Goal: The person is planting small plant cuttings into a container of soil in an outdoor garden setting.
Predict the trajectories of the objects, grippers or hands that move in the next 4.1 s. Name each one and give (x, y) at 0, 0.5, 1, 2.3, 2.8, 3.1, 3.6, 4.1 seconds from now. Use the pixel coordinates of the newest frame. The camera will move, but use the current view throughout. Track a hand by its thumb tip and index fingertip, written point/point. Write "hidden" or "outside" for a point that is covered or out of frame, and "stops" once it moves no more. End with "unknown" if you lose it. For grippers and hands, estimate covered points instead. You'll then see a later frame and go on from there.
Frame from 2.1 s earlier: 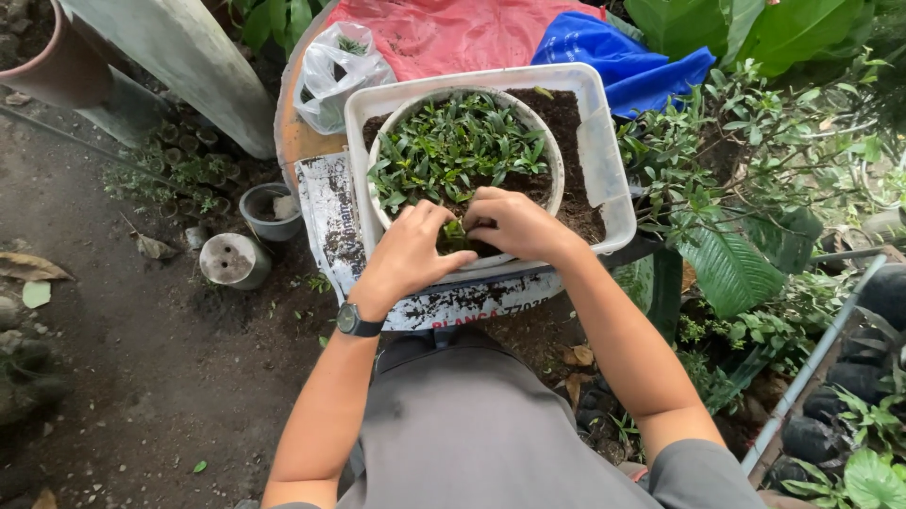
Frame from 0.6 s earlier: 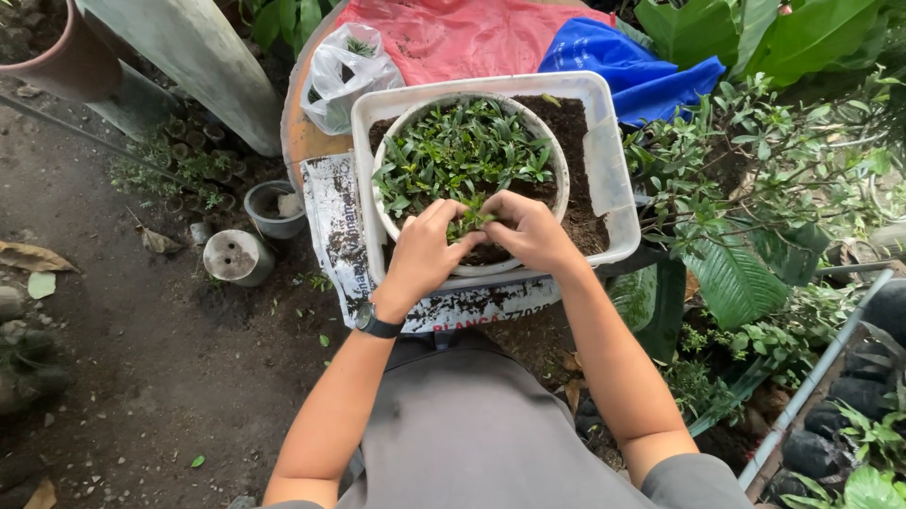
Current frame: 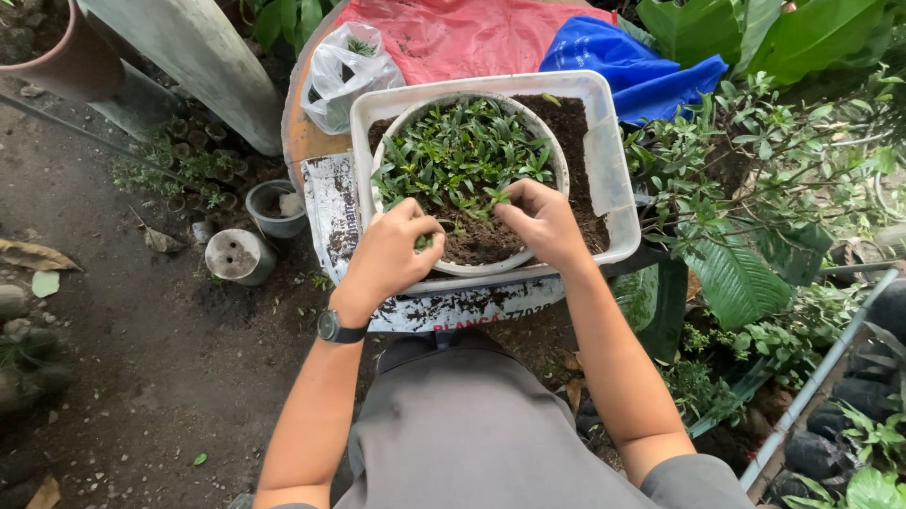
bunch of small green cuttings: (423, 242) hidden hidden hidden hidden (457, 247) stops
small leafy cutting: (497, 199) (504, 199) (507, 198) (509, 197) (515, 195) (520, 185) hidden hidden
left hand: (441, 236)/(438, 232) (475, 237)/(479, 189) (615, 270)/(663, 238) (478, 226)/(480, 212) (469, 211)/(459, 187) (459, 213)/(460, 206) (454, 231)/(450, 220) (453, 232)/(451, 221)
right hand: (498, 208)/(498, 201) (505, 209)/(500, 182) (507, 204)/(503, 182) (507, 205)/(503, 191) (506, 200)/(507, 187) (510, 185)/(510, 156) (494, 186)/(484, 171) (487, 190)/(478, 180)

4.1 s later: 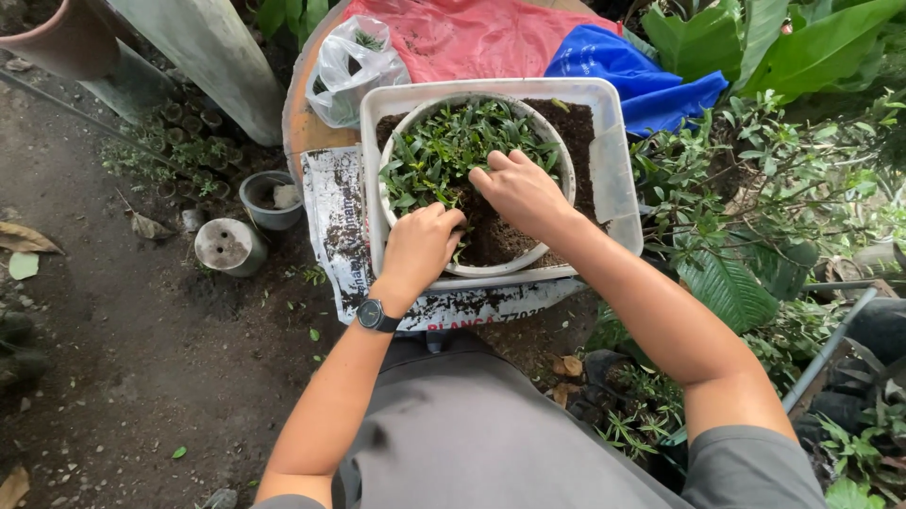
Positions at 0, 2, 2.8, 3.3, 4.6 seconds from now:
small leafy cutting: hidden hidden hidden (477, 228) (500, 182)
left hand: (459, 236)/(457, 224) (463, 234)/(457, 227) (459, 224)/(459, 212) (461, 233)/(458, 221) (456, 253)/(458, 243)
right hand: (494, 195)/(486, 185) (508, 212)/(497, 202) (514, 205)/(506, 193) (484, 239)/(482, 228) (501, 182)/(498, 166)

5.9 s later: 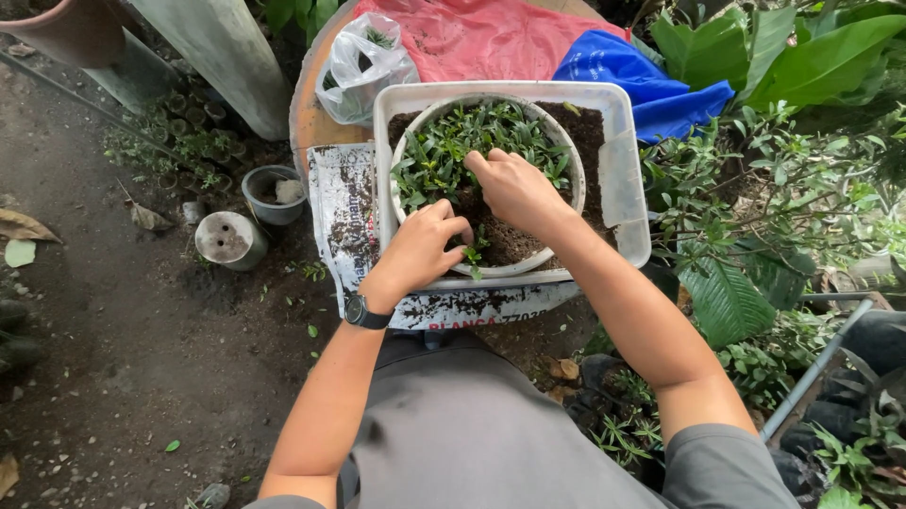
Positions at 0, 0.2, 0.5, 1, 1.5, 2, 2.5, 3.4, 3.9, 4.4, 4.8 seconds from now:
bunch of small green cuttings: (471, 252) (471, 251) (473, 252) (472, 253) (469, 237) (450, 215) (461, 243) (455, 227) (443, 216) (294, 274) (310, 281)
small leafy cutting: hidden hidden hidden hidden hidden (495, 229) (514, 214) (497, 230) (498, 224) (527, 211) (511, 182)
left hand: (461, 251)/(464, 240) (461, 250)/(464, 240) (462, 251)/(465, 240) (462, 251)/(464, 241) (463, 229)/(458, 218) (457, 218)/(448, 204) (461, 231)/(470, 225) (478, 233)/(480, 225) (469, 217)/(467, 215) (327, 276)/(327, 271) (329, 281)/(331, 274)
right hand: (491, 189)/(479, 167) (490, 189)/(481, 169) (492, 187)/(483, 172) (491, 197)/(481, 177) (503, 204)/(491, 197) (491, 240)/(490, 224) (513, 219)/(512, 207) (494, 239)/(492, 230) (493, 231)/(496, 222) (520, 213)/(522, 198) (504, 189)/(507, 176)

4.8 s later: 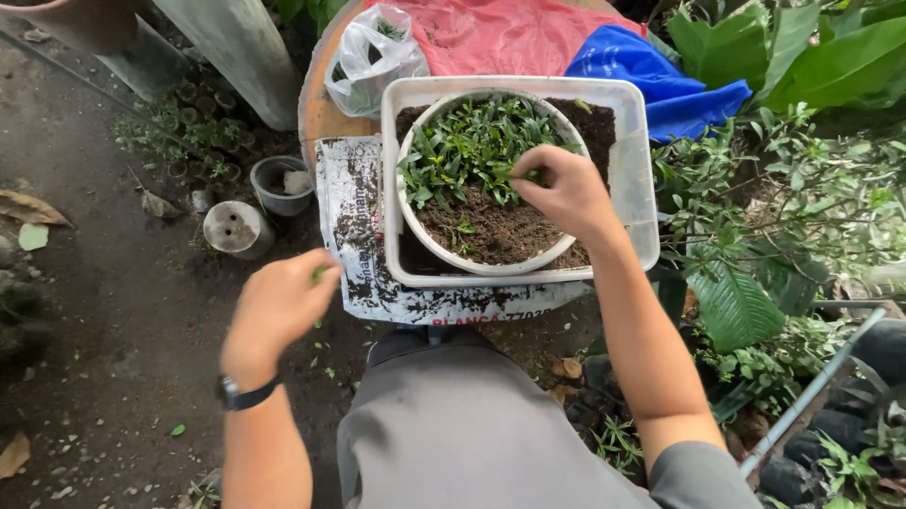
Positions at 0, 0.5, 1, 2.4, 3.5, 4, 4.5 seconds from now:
bunch of small green cuttings: (319, 274) (456, 245) stops
left hand: (337, 274)/(339, 268) (459, 243)/(454, 238) stops
right hand: (515, 186)/(517, 173) (480, 184)/(472, 158) (480, 182)/(473, 160) (480, 184)/(469, 161) (475, 185)/(472, 166) (474, 189)/(470, 164) (488, 208)/(480, 198)

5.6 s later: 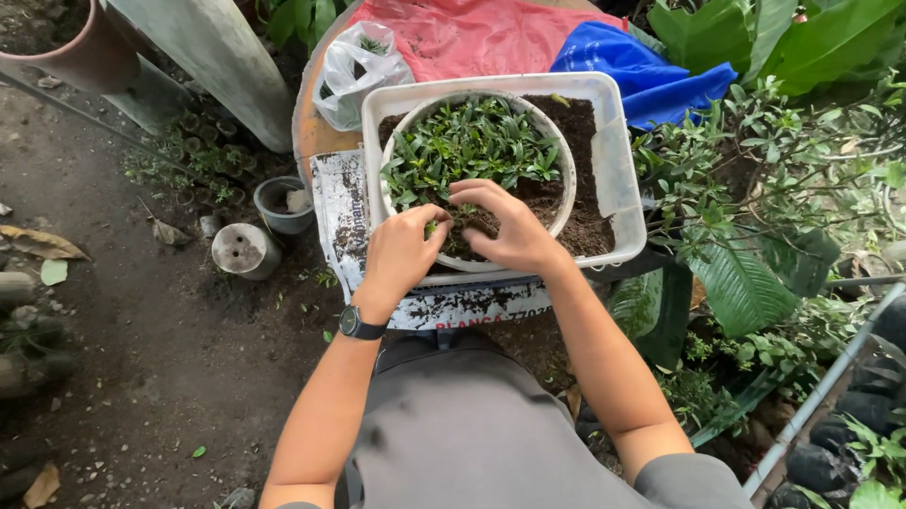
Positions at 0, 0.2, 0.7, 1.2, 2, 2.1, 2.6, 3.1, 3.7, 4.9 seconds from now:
small leafy cutting: (459, 215) (468, 222) (487, 193) (483, 189) (476, 182) (461, 182) hidden hidden hidden hidden
left hand: (446, 224)/(445, 218) (444, 222)/(440, 219) (428, 231)/(419, 235) (449, 243)/(438, 240) (450, 237)/(428, 242) (442, 238)/(429, 245) (437, 239)/(431, 246) (438, 241)/(433, 247) (434, 239)/(430, 247) (453, 229)/(462, 206)
right hand: (467, 234)/(455, 200) (463, 231)/(458, 212) (485, 194)/(481, 185) (464, 219)/(458, 207) (476, 188)/(466, 171) (466, 190)/(455, 173) (451, 191)/(442, 170) (451, 199)/(438, 180) (448, 198)/(437, 179) (506, 192)/(504, 183)

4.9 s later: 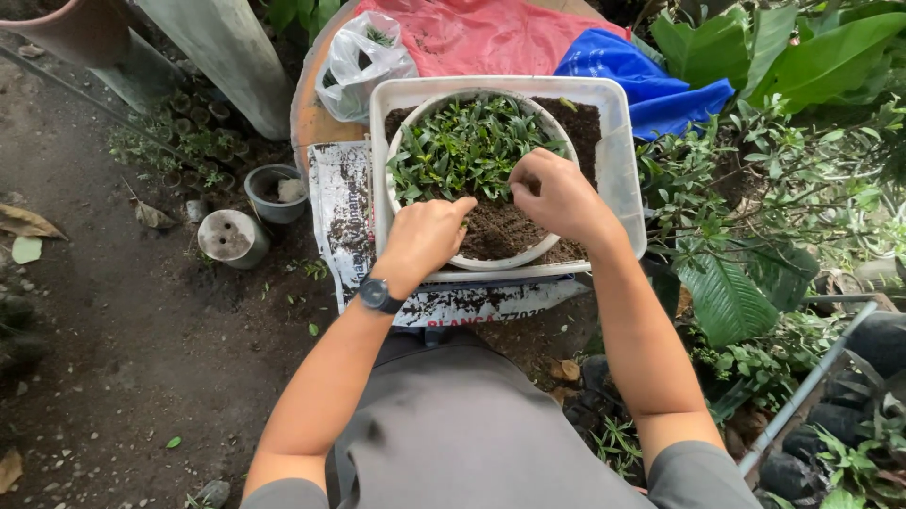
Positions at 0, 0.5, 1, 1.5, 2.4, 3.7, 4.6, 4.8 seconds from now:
bunch of small green cuttings: hidden hidden hidden hidden (460, 225) (460, 222) (442, 222) (426, 214)
left hand: (458, 225)/(468, 202) (457, 227)/(463, 189) (451, 227)/(457, 184) (457, 226)/(451, 211) (459, 226)/(450, 218) (463, 224)/(467, 189) (455, 205)/(456, 192) (442, 197)/(442, 188)
right hand: (516, 191)/(514, 181) (490, 180)/(486, 170) (470, 186)/(468, 176) (467, 194)/(461, 186) (467, 192)/(462, 166) (536, 172)/(530, 169) (546, 214)/(528, 196) (524, 209)/(517, 197)

